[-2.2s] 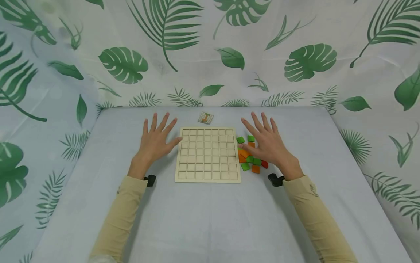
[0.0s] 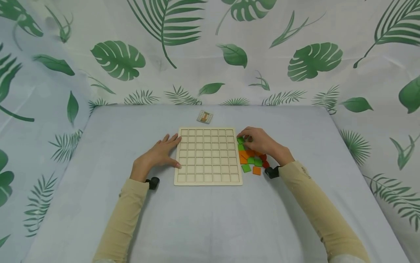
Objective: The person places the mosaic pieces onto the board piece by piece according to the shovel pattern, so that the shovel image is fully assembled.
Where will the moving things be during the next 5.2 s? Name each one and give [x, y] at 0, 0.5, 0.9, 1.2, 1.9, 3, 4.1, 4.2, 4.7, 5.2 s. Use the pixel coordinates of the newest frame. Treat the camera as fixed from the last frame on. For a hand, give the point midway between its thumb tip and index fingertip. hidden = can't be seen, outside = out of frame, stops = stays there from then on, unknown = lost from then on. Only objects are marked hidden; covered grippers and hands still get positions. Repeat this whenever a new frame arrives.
green square tile: [240, 140] [241, 141] [241, 140] [240, 140] [230, 134] [216, 131] stops
right hand: [247, 141] [248, 141] [248, 140] [247, 137] [239, 134] [223, 130] [222, 132] [222, 132] [225, 129] [233, 133]

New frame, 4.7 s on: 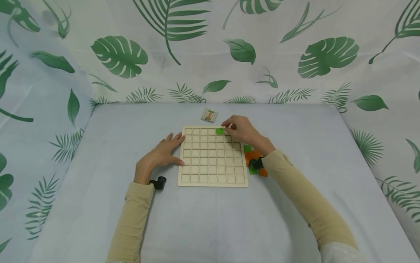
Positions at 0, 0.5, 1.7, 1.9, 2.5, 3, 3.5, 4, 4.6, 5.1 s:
green square tile: [247, 148] [247, 148] [247, 148] [247, 148] [247, 148] [242, 145] [235, 138] [225, 133] [218, 131] [213, 130]
right hand: [231, 128] [239, 132] [252, 149] [252, 149] [252, 146] [248, 141] [242, 137] [234, 132] [227, 130] [222, 130]

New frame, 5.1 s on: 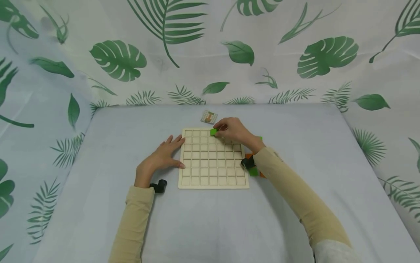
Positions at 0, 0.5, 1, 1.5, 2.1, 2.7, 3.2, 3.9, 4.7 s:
right hand: [222, 132] [220, 133] [220, 132] [225, 130] [233, 132] [249, 134] [258, 136] [264, 140] [263, 136]

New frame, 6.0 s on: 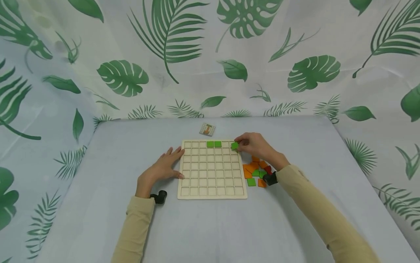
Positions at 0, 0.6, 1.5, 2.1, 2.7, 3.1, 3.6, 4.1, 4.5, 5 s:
green square tile: [235, 146] [223, 144] [210, 143] [203, 144] stops
right hand: [242, 145] [232, 144] [218, 142] [211, 143] [210, 144] [212, 142] [219, 141] [232, 147] [244, 152] [254, 159]

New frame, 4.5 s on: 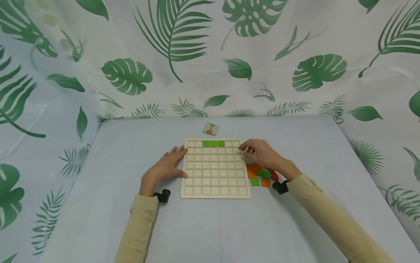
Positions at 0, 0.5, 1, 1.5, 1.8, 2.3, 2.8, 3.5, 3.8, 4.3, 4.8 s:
orange square tile: [251, 167] [251, 167] [251, 167] [252, 167] [253, 167] [251, 166] [249, 164] [248, 162] [247, 162] [247, 162] [244, 160]
right hand: [248, 152] [257, 159] [258, 167] [257, 167] [258, 167] [257, 167] [256, 165] [254, 163] [254, 162] [253, 162] [250, 162]

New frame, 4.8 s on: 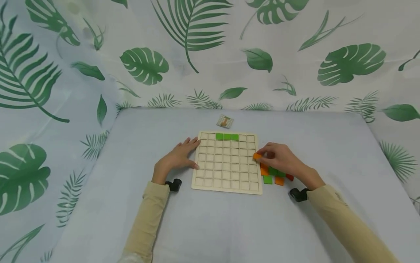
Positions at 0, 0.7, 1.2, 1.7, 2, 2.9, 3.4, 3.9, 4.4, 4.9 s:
orange square tile: [257, 156] [247, 151] [238, 147] [231, 144] [228, 143] stops
right hand: [264, 158] [253, 153] [244, 149] [238, 145] [234, 144] [233, 145] [232, 145] [237, 143] [253, 149] [268, 159]

